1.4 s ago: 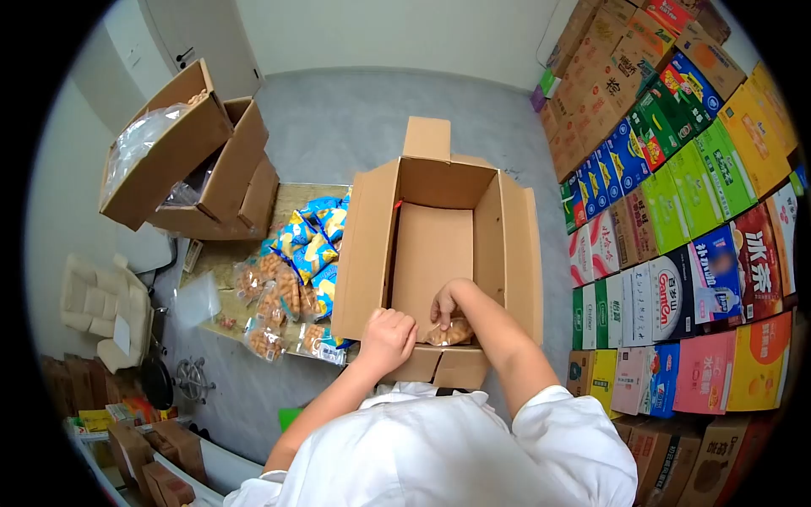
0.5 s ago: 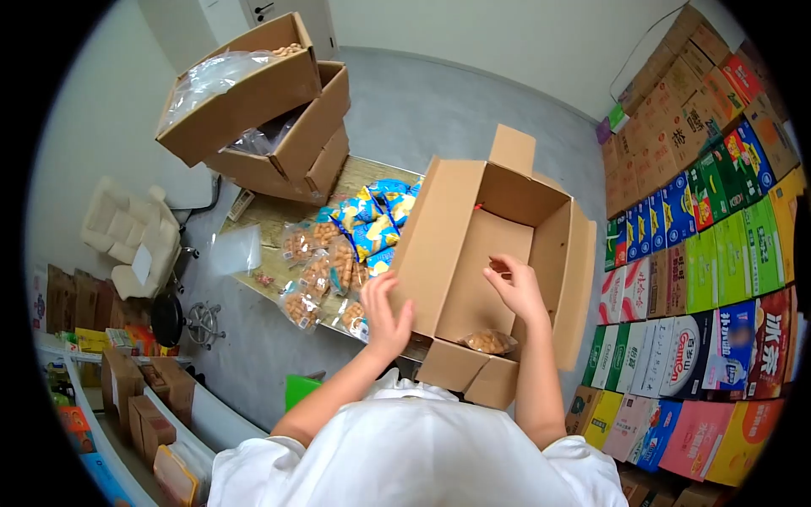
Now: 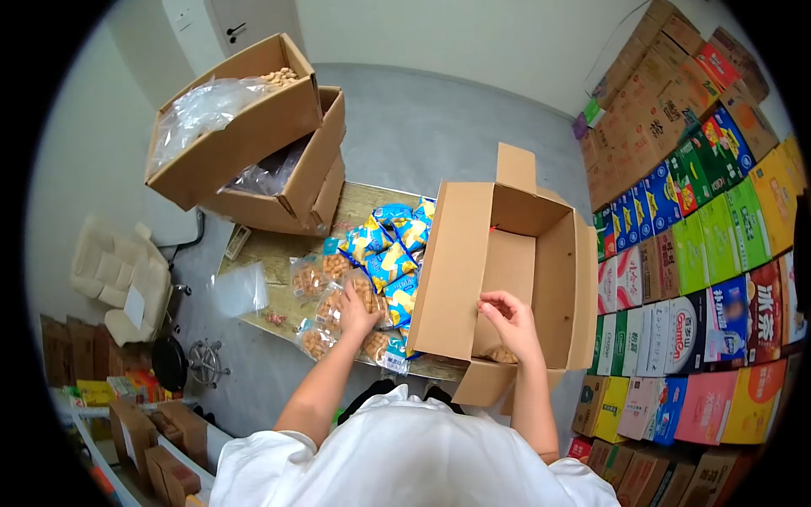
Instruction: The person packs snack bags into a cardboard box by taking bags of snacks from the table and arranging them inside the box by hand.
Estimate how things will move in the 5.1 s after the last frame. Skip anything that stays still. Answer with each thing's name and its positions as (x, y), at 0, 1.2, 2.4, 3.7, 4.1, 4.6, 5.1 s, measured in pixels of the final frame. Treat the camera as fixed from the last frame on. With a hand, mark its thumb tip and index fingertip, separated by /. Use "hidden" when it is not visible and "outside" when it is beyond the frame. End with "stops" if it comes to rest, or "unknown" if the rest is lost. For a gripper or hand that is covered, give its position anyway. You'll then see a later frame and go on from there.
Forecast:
clear bag of biscuits: (364, 294) (477, 294) (505, 334) (513, 334) stops
clear bag of biscuits: (332, 304) (332, 304) (332, 304) (332, 301) (328, 303) (392, 309) (420, 321)
left hand: (380, 312)/(346, 279) (452, 319)/(464, 276) (477, 371)/(478, 352) (348, 323)/(328, 296) (333, 304)/(321, 284) (381, 313)/(390, 281) (415, 351)/(424, 292)
right hand: (483, 306)/(481, 300) (497, 314)/(544, 274) (522, 352)/(503, 328) (446, 321)/(446, 316) (447, 321)/(448, 316) (409, 317)/(423, 283) (417, 325)/(440, 291)

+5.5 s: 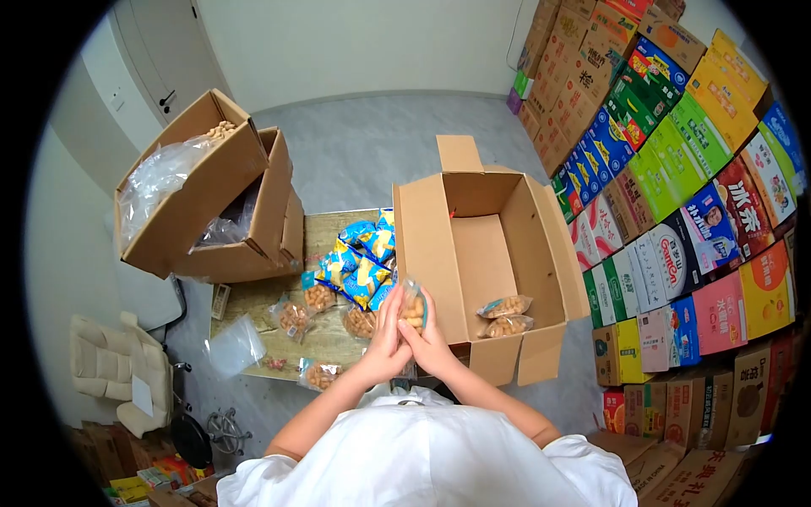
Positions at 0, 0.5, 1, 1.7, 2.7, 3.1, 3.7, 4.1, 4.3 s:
clear bag of biscuits: (411, 311) (419, 295) (524, 246) (493, 294) (500, 287) stops
clear bag of biscuits: (321, 374) (321, 374) (321, 374) (321, 374) (325, 377) (325, 376) (324, 316) (409, 269) (451, 264)
left hand: (410, 340)/(403, 290) (421, 323)/(402, 281) (468, 347)/(474, 308) (472, 347)/(473, 325) (313, 367)/(281, 378) (325, 372)/(325, 383) (323, 322)/(310, 305) (396, 299)/(398, 262) (445, 292)/(429, 253)
right hand: (401, 321)/(418, 286) (409, 314)/(398, 299) (508, 265)/(514, 240) (502, 300)/(483, 283) (385, 322)/(382, 317) (388, 324)/(385, 321) (370, 330)/(366, 310) (393, 293)/(411, 256) (444, 281)/(446, 259)

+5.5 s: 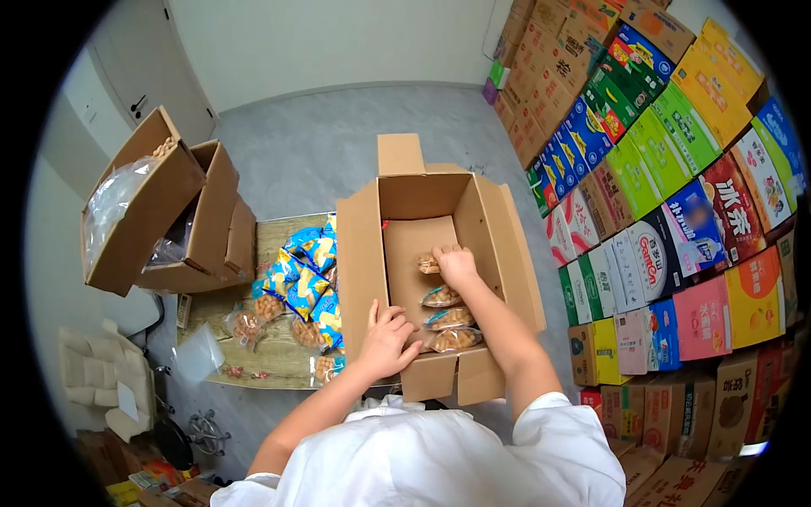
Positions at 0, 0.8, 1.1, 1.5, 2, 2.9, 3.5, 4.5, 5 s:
clear bag of biscuits: (433, 264) (437, 279) (444, 280) stops
clear bag of biscuits: (307, 332) (307, 332) (307, 332) (299, 330) (288, 341) (388, 295) (439, 226) (433, 259) (442, 261)
left hand: (417, 344)/(414, 333) (416, 343)/(413, 332) (368, 326)/(351, 305) (316, 327)/(289, 330) (290, 339)/(282, 337) (399, 329)/(350, 269) (417, 371)/(416, 341) (421, 367)/(418, 350) (340, 327)/(323, 310)
right hand: (444, 265)/(440, 257) (443, 282)/(437, 269) (374, 296)/(373, 278) (374, 316)/(365, 301) (375, 317)/(367, 303) (365, 322)/(390, 279) (442, 243)/(449, 217) (437, 252)/(433, 250) (414, 262)/(409, 245)

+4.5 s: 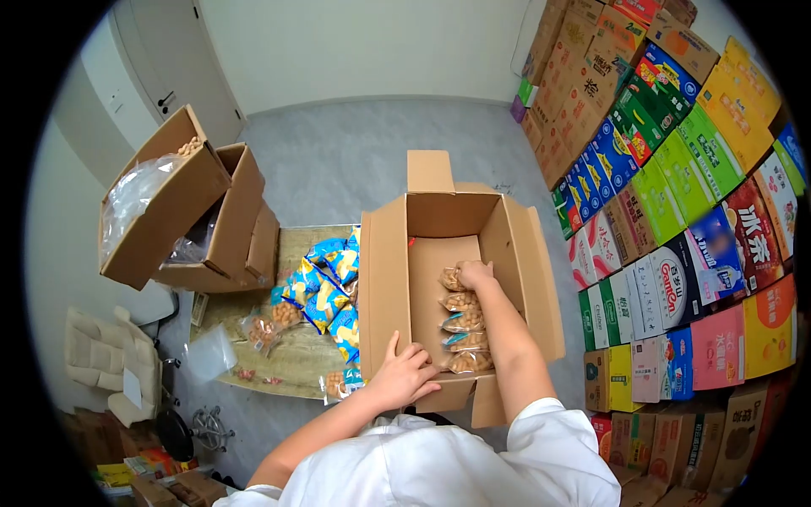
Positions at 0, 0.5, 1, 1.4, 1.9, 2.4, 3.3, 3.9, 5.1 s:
clear bag of biscuits: (261, 332) (261, 332) (253, 328) (257, 329) (327, 321) (418, 326) (422, 332) (427, 341) (431, 333)
left hand: (438, 388)/(436, 371) (359, 342)/(342, 324) (265, 324)/(236, 337) (262, 327)/(236, 331) (325, 345)/(309, 290) (420, 349)/(399, 294) (403, 359)/(419, 305) (404, 361)/(425, 319) (425, 361)/(425, 321)
right hand: (461, 272)/(457, 269) (438, 282)/(434, 264) (386, 337)/(385, 323) (385, 337)/(384, 324) (360, 340)/(374, 283) (418, 345)/(433, 287) (439, 329)/(429, 314) (437, 327)/(436, 323) (464, 322)/(465, 308)

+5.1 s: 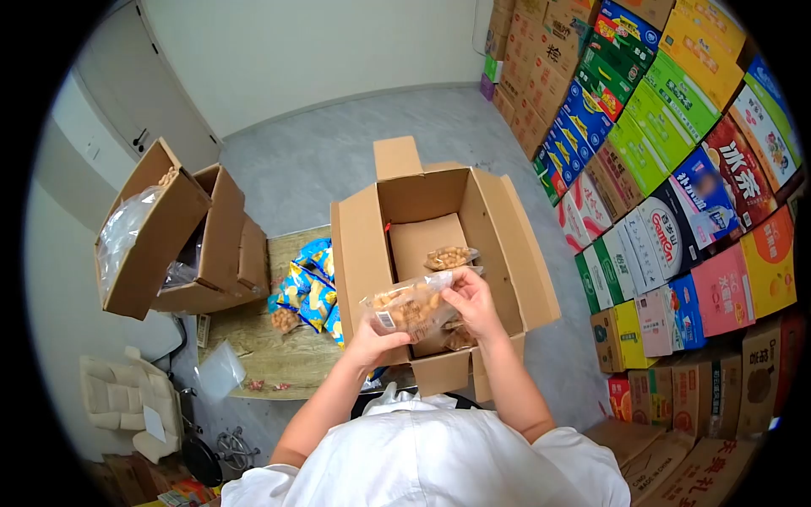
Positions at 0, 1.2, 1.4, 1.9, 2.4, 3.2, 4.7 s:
clear bag of biscuits: (411, 308) (435, 243) (431, 241) (440, 242) stops
clear bag of biscuits: (348, 377) (348, 377) (348, 377) (348, 377) (346, 376) (387, 312) (434, 223)
left hand: (409, 336)/(406, 299) (428, 331)/(423, 316) (427, 332)/(422, 316) (329, 333)/(306, 324) (350, 395)/(334, 361) (367, 333)/(378, 294) (429, 336)/(428, 325)
right hand: (443, 293)/(443, 280) (446, 243)/(440, 234) (438, 241)/(432, 224) (388, 320)/(376, 295) (392, 319)/(379, 298) (378, 329)/(348, 315) (389, 251)/(393, 222)

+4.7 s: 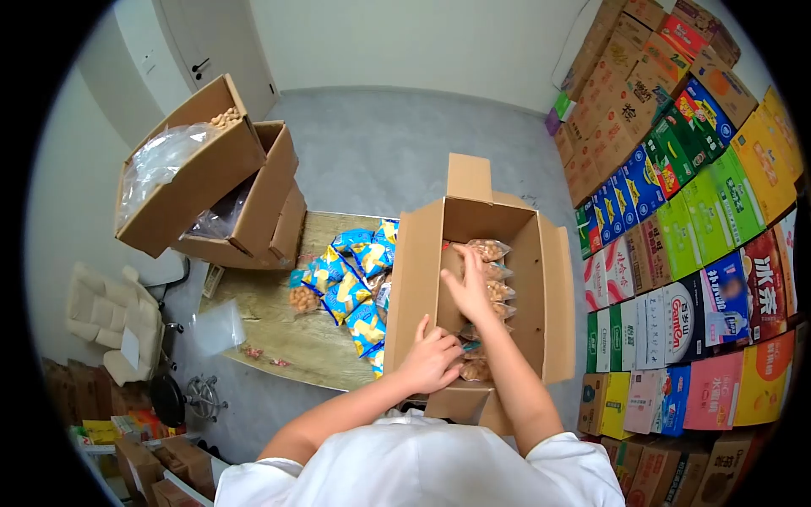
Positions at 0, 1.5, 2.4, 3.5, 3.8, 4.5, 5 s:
clear bag of biscuits: hidden (385, 347) (385, 347) (394, 368) (376, 374) (320, 363) (414, 369)
open cardboard box: (482, 292) (486, 296) (488, 299) (486, 300) (480, 311) stops
blue and yellow snack bag: (365, 324) (313, 359) (301, 350) stops
blue and yellow snack bag: (376, 359) (376, 359) (357, 361) (330, 353) (322, 350) stops
blue and yellow snack bag: (345, 295) (303, 322) (284, 319) stops
left hand: (458, 367)/(459, 356) (318, 370)/(332, 350) (368, 371)/(389, 373) (383, 367)/(400, 354) (370, 363)/(375, 357) (305, 355)/(308, 360) (386, 360)/(383, 370)
right hand: (444, 274)/(455, 246) (428, 338)/(426, 314) (425, 340)/(426, 317) (421, 338)/(426, 319) (409, 346)/(414, 325) (399, 336)/(405, 322) (462, 338)/(459, 326)

